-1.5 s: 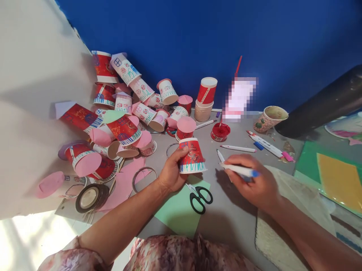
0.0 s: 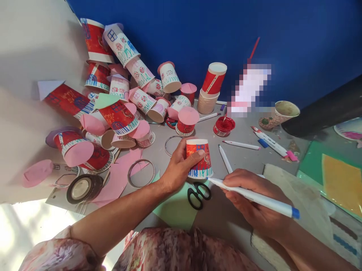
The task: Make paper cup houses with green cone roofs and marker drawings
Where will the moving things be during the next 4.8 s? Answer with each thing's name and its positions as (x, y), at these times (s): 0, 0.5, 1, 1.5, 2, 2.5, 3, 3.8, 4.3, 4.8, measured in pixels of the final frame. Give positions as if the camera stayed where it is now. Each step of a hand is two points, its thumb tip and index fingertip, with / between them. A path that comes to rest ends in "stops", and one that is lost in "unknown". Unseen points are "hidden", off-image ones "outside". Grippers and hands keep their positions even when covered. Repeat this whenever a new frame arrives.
white marker with blue end: (253, 197) (252, 195) (256, 193) (261, 192) (262, 190) (255, 194) (262, 193) (268, 194) (259, 193) (268, 192)
right hand: (227, 191)/(224, 189) (225, 188)/(221, 186) (229, 186)/(225, 185) (231, 184)/(228, 183) (232, 184)/(231, 182) (230, 189)/(225, 188) (232, 187)/(229, 185) (234, 189)/(231, 185) (234, 188)/(229, 187) (236, 185)/(231, 186)

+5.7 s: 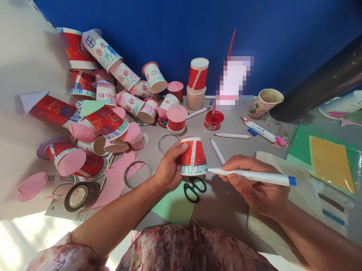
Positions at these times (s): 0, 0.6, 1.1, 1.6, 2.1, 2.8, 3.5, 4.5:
white marker with blue end: (252, 176) (253, 176) (245, 179) (254, 177) (255, 176) (255, 176) (254, 176) (253, 174)
left hand: (190, 144)/(195, 143) (189, 145)/(193, 140) (190, 146)/(196, 142) (189, 146)/(195, 144) (187, 145)/(194, 144) (190, 146)/(195, 142) (187, 146)/(195, 141) (182, 144)/(195, 139)

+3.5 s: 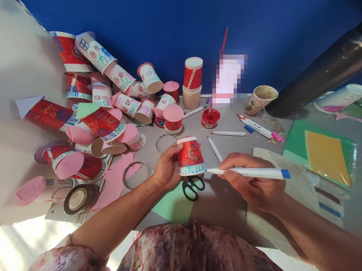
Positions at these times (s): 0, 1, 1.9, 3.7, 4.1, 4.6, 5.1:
red decorated paper cup: (191, 156) (189, 155) (190, 155) (188, 146) stops
white marker with blue end: (249, 172) (249, 170) (257, 170) (225, 149) (227, 144) stops
left hand: (184, 145)/(191, 140) (178, 144)/(191, 138) (186, 147)/(192, 141) (150, 130)/(162, 124) (146, 126)/(161, 128) (178, 149)/(181, 142) (145, 185)/(151, 180)
right hand: (223, 171)/(219, 174) (222, 168)/(219, 170) (227, 169)/(224, 170) (237, 145)/(224, 137) (231, 137)/(226, 137) (227, 137)/(222, 140) (227, 143)/(226, 142)

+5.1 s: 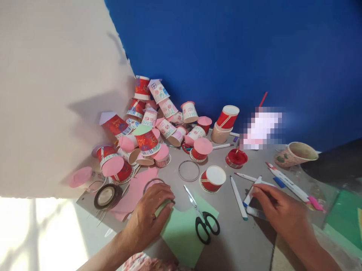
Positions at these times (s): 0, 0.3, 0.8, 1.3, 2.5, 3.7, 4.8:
black-handled scissors: (202, 217) (202, 217) (202, 217) (226, 226) (254, 221) (258, 227) (258, 227)
metal bangle ring: (154, 188) (154, 188) (154, 188) (154, 188) (157, 192) (205, 235) (204, 237)
left hand: (168, 204)/(175, 202) (181, 223)/(191, 216) (182, 234)/(190, 231) (183, 240)/(188, 234) (167, 214)/(171, 206) (197, 260)/(204, 252) (191, 256)/(199, 262)
right hand: (255, 190)/(252, 187) (262, 185)/(258, 186) (243, 202)/(242, 208) (240, 230)/(237, 229) (259, 237)/(268, 237) (262, 234)/(271, 234) (261, 233)/(270, 233)

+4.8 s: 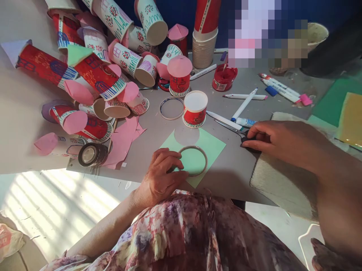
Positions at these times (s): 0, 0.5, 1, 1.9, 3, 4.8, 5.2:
white marker with green end: (223, 120) (223, 120) (223, 120) (223, 120) (223, 120) hidden (147, 138)
metal bangle ring: (192, 160) (191, 163) (191, 163) (185, 157) (181, 154) stops
light green paper sheet: (196, 154) (196, 154) (196, 154) (189, 150) (187, 144) (194, 151) (194, 151)
left hand: (181, 175)/(188, 177) (180, 176)/(187, 179) (182, 178)/(187, 171) (183, 173)/(185, 150) (171, 170)/(179, 168) (171, 181)/(180, 169) (178, 186)/(177, 171)
right hand: (243, 143)/(250, 141) (242, 143)/(251, 142) (242, 143)/(251, 142) (233, 122)/(236, 125) (253, 141)/(257, 141) unknown

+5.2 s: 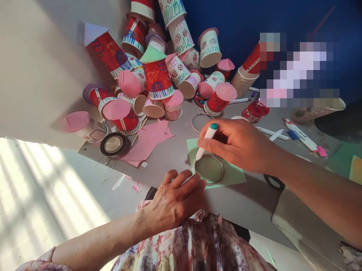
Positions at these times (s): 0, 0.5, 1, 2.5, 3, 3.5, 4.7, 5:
white marker with green end: (205, 143) (185, 156) (195, 139) (199, 130) (192, 127) (216, 130) (245, 224) (226, 218)
left hand: (201, 200)/(204, 184) (200, 199)/(204, 184) (199, 197)/(203, 184) (198, 190)/(203, 182) (195, 187)/(201, 182) (193, 188)/(203, 182) (191, 183)/(210, 168) (188, 180)/(209, 167)
right hand: (200, 141)/(206, 147) (181, 152)/(192, 154) (191, 138)/(198, 143) (220, 135)/(217, 138) (204, 132)/(209, 141) (223, 135)/(225, 143) (231, 215)/(226, 209) (217, 213)/(213, 208)

